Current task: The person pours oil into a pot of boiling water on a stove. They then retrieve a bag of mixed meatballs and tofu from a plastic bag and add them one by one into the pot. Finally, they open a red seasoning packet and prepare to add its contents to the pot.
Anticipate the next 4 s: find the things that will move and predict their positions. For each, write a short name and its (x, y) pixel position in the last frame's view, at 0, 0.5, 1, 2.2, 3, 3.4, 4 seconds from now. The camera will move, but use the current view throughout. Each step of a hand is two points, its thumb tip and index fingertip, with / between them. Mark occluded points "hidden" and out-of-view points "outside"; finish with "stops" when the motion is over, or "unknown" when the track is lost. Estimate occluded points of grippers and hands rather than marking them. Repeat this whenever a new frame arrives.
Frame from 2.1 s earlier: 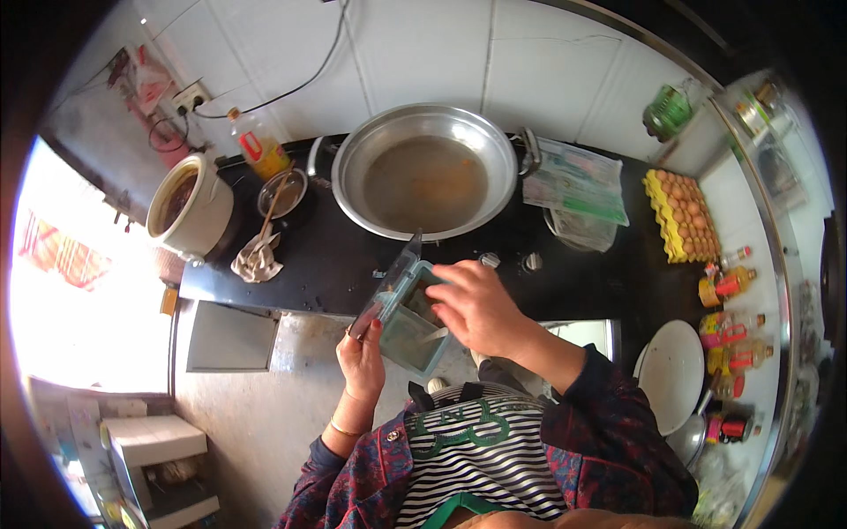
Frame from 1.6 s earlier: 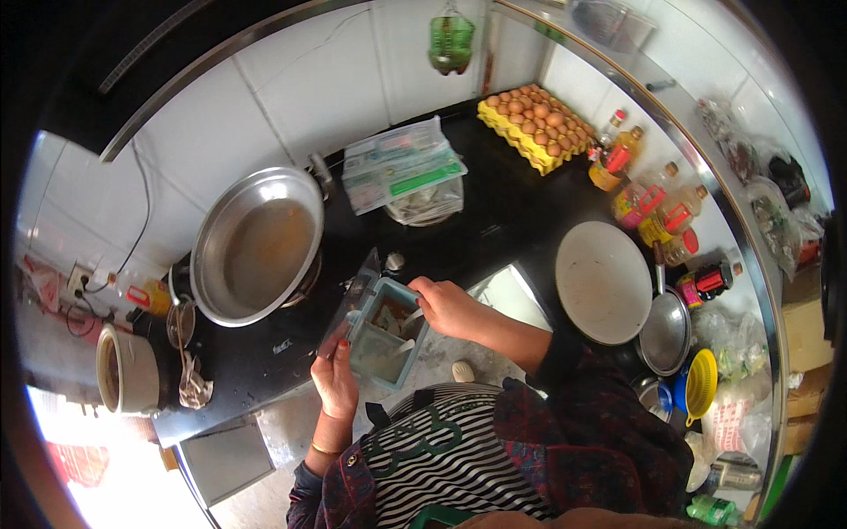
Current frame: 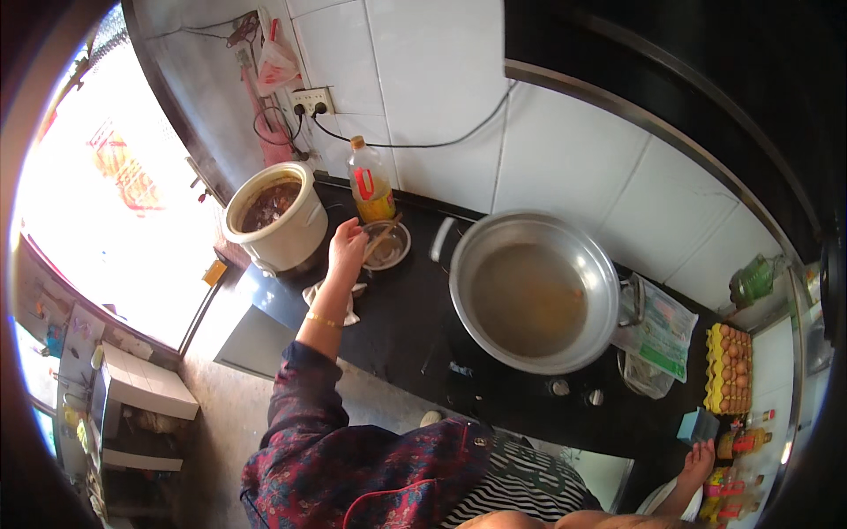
cooking oil bottle with red handle: (369, 183) (374, 180) (361, 161) (471, 282) (469, 248) (474, 245) (477, 240)
orange bottle cap: (357, 142) (357, 142) (352, 123) (569, 267) (675, 361) (671, 370) (666, 371)
left hand: (363, 236)/(357, 220) (376, 187)/(367, 186) (367, 166)/(365, 165) (462, 296)/(475, 289) (483, 265)/(478, 267) (488, 266)/(480, 261) (492, 264)/(485, 259)
right hand: (709, 446)/(712, 438) (685, 442)/(699, 427) (667, 394)/(670, 377) (544, 270)/(549, 261) (675, 373)/(671, 352) (671, 382)/(666, 363) (664, 382)/(658, 364)

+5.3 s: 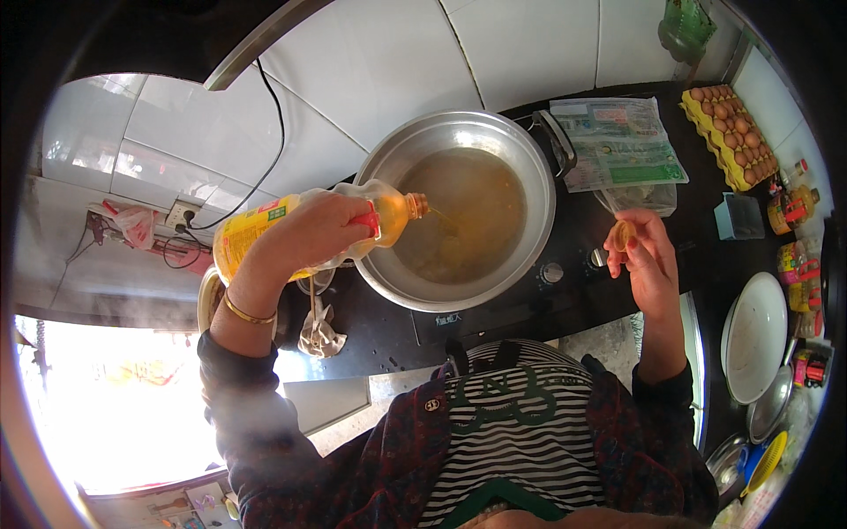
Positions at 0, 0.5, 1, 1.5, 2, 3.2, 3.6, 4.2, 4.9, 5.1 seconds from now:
cooking oil bottle with red handle: (318, 229) (315, 233) (323, 247) (347, 298) (327, 356) (259, 230) (270, 233) (263, 235) stops
orange bottle cap: (622, 235) (610, 244) (563, 257) (380, 247) (250, 354) (221, 212) (228, 220) (221, 222) stops
left hand: (371, 231)/(361, 227) (371, 234)/(362, 231) (361, 238)/(357, 237) (341, 293)/(354, 279) (327, 349)/(338, 341) (253, 232)/(249, 227) (268, 241)/(261, 236) (342, 237)/(327, 218) (323, 242)/(308, 219) (313, 270)/(292, 247)
right hand: (633, 239)/(619, 214) (615, 247)/(608, 220) (583, 255)/(576, 226) (438, 239)/(434, 212) (376, 331)/(338, 312) (606, 233)/(583, 221) (589, 189)/(586, 178) (580, 133)/(579, 117) (604, 173)/(615, 151) (600, 301)/(611, 276)

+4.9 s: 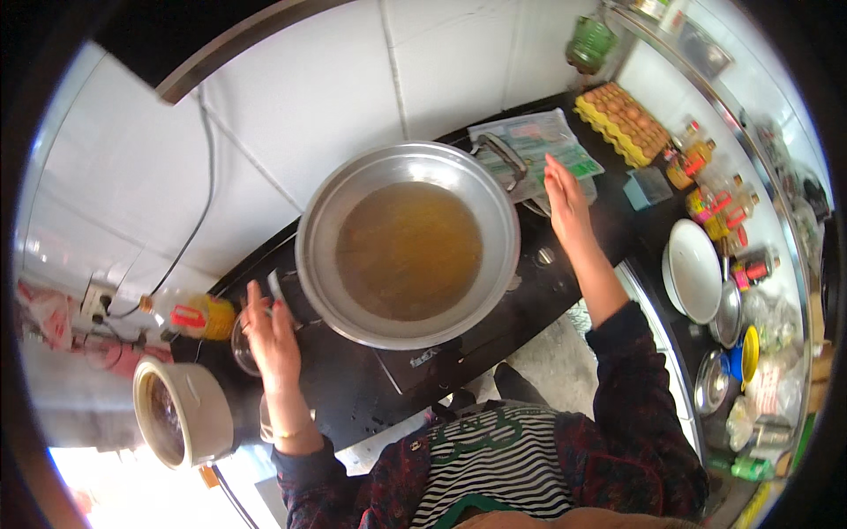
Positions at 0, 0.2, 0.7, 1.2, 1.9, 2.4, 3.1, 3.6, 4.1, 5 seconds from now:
left hand: (276, 305)/(252, 282) (287, 335)/(258, 311) (500, 416)/(511, 393) (633, 451)/(642, 438) outside outside outside unknown
right hand: (547, 178)/(548, 158) (567, 288)/(566, 265) (613, 437)/(615, 419) outside outside unknown

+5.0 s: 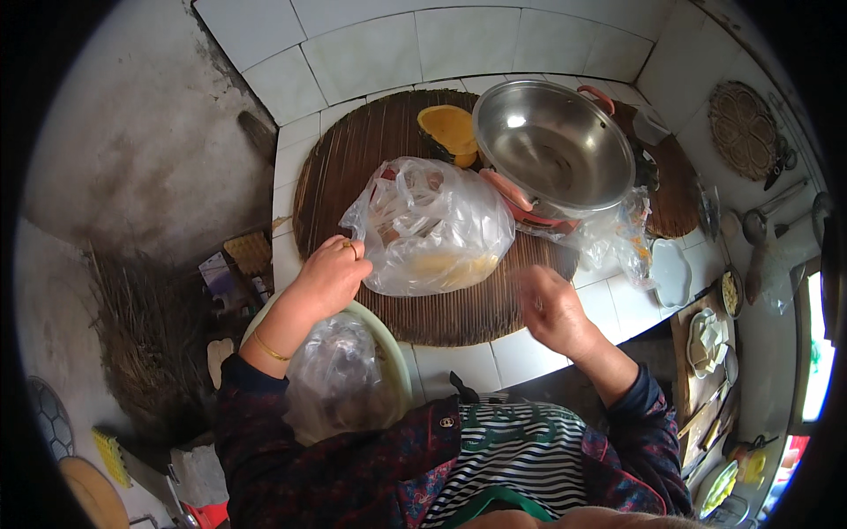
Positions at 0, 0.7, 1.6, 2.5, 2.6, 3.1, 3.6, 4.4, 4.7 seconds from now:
large translucent shopping bag: (430, 227) (431, 244) (464, 322) (468, 335) (469, 335) (468, 330) (460, 324) (472, 320) (464, 321)
knotted clear bag of mixed meatballs: hidden (453, 214) (467, 268) (462, 262) (458, 253) (469, 249) (493, 172) (434, 202) (384, 248)
left hand: (354, 273)/(361, 274) (441, 218)/(441, 186) (421, 286)/(438, 272) (415, 241)/(423, 224) (418, 218)/(423, 199) (430, 180)/(436, 158) (425, 20)/(442, 5) (345, 34)/(386, 14) (235, 139)/(285, 96)
right hand: (523, 298)/(513, 280) (488, 262)/(486, 226) (523, 310)/(522, 264) (511, 379)/(506, 366) (509, 380)/(503, 368) (495, 378)/(493, 369) (488, 366)/(479, 355) (508, 356)/(510, 343) (478, 290)/(480, 269)

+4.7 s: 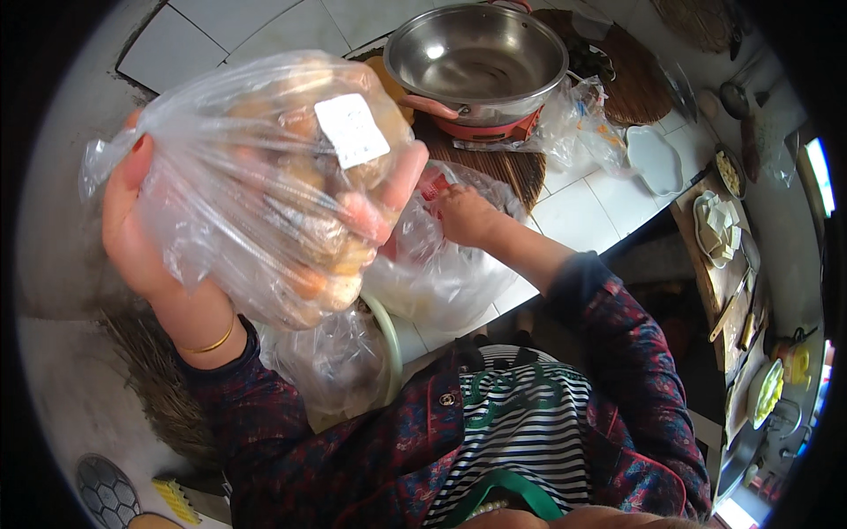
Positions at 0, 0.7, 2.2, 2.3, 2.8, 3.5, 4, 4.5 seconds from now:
large translucent shopping bag: (447, 258) (432, 239) (452, 249) (451, 248) (453, 247) (453, 254) (438, 234) (438, 234)
knotted clear bag of mixed meatballs: (275, 185) (215, 271) (236, 284) (236, 285) (243, 276) (284, 233) (324, 183) (347, 183)
red seasoning packet: (421, 212) (421, 212) (416, 211) (415, 211) (407, 216) (399, 204) (407, 187) (414, 188)
left hand: (136, 149)/(161, 107) (114, 270)/(127, 234) (144, 294)/(150, 266) (147, 293)/(153, 265) (157, 284)/(163, 256) (211, 211)/(213, 191) (287, 145)/(282, 134) (345, 154)/(318, 114)
right hand: (447, 221)/(445, 201) (427, 171)/(421, 152) (488, 251)/(446, 214) (485, 246)/(451, 209) (453, 208)/(440, 202) (428, 179)/(409, 185) (439, 171)/(412, 167) (437, 171)/(397, 152)

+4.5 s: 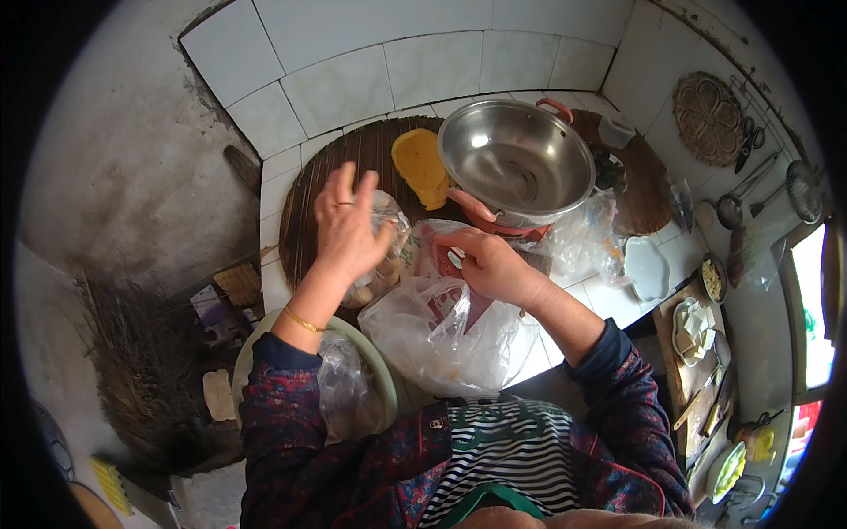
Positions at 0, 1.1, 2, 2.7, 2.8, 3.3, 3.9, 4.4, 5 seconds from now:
knotted clear bag of mixed meatballs: (380, 251) (363, 243) (352, 236) (352, 243) (351, 243) (315, 203) (430, 255) (639, 499) (619, 498)
red seasoning packet: (453, 280) (595, 313) (535, 355) (567, 348) (571, 345) (569, 337) (577, 327) stops
left hand: (382, 223)/(369, 178) (361, 224)/(354, 191) (350, 222)/(339, 201) (330, 202)/(333, 201) (328, 195)/(333, 194) (274, 160)/(281, 156) (338, 165)/(372, 137) (666, 485)/(676, 473) (685, 299)/(685, 304)
right hand: (467, 263)/(436, 238) (653, 305)/(633, 284) (549, 362)/(568, 335) (607, 340)/(608, 327) (613, 332)/(615, 320) (599, 347)/(603, 334) (634, 436)/(642, 411) (645, 488)/(693, 462) (632, 520)/(633, 517)

